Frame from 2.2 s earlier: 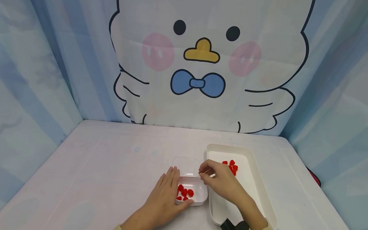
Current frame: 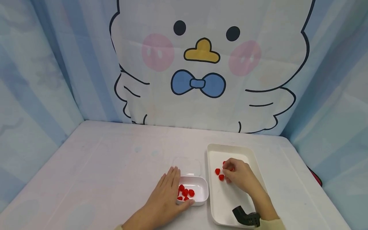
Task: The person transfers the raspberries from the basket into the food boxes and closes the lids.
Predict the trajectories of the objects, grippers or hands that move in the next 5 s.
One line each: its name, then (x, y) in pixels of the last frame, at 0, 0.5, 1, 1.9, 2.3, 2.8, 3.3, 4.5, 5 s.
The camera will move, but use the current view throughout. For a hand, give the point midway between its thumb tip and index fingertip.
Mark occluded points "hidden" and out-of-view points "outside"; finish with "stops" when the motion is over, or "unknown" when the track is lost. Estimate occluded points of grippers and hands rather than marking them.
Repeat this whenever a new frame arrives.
red raspberry: (221, 178) (221, 178) (219, 178) (219, 180) (218, 180) (218, 178) (217, 173) (207, 174) (199, 179)
right hand: (224, 169) (223, 171) (220, 173) (220, 173) (219, 173) (220, 172) (218, 169) (208, 171) (200, 176)

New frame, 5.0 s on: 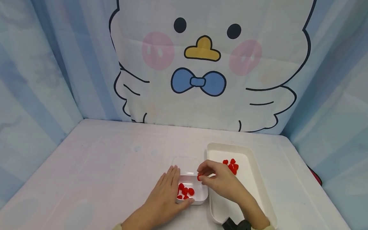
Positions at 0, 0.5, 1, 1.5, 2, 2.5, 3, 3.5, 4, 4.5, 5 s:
red raspberry: (200, 178) (194, 183) (191, 187) (191, 188) (192, 185) stops
right hand: (200, 175) (194, 180) (191, 183) (189, 185) (195, 178) (205, 170) (214, 166) (224, 162) (231, 161) (235, 161) (237, 163)

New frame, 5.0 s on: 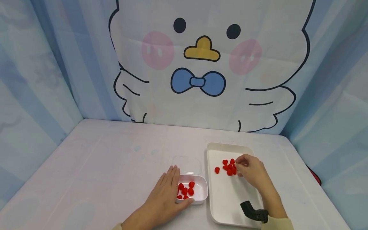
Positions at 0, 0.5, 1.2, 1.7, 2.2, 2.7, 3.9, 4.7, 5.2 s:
right hand: (236, 163) (234, 166) (234, 168) (235, 170) (234, 170) (234, 170) (233, 171) (234, 166) (229, 165)

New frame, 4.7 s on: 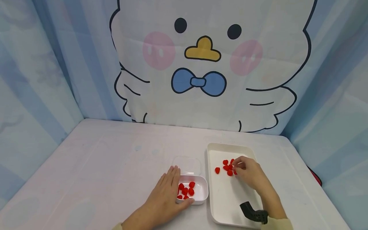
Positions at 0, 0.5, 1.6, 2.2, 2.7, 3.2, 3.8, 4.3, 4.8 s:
red raspberry: (235, 172) (232, 171) (221, 172) (213, 175) (208, 175) (201, 180) (194, 187) (193, 193) (195, 197)
right hand: (234, 166) (230, 165) (220, 166) (212, 169) (208, 170) (200, 174) (193, 182) (191, 189) (192, 187)

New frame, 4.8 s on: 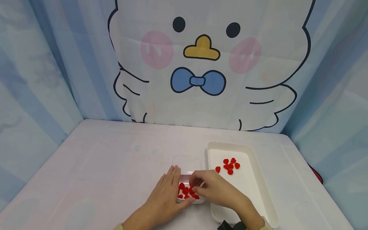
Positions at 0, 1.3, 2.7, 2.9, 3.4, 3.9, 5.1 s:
right hand: (193, 186) (222, 162) (220, 168) (219, 169) (218, 172) (218, 173) (218, 169)

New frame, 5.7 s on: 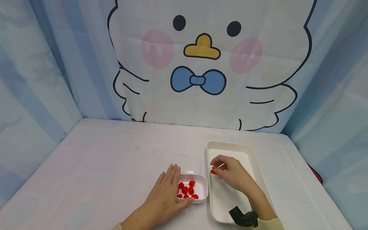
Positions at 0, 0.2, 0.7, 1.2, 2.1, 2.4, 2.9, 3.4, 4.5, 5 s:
red raspberry: (213, 171) (211, 172) (206, 174) (199, 178) (196, 188) (197, 189) stops
right hand: (214, 167) (212, 167) (207, 169) (199, 173) (194, 184) (193, 185) (200, 174) (208, 168) (224, 161) (230, 160)

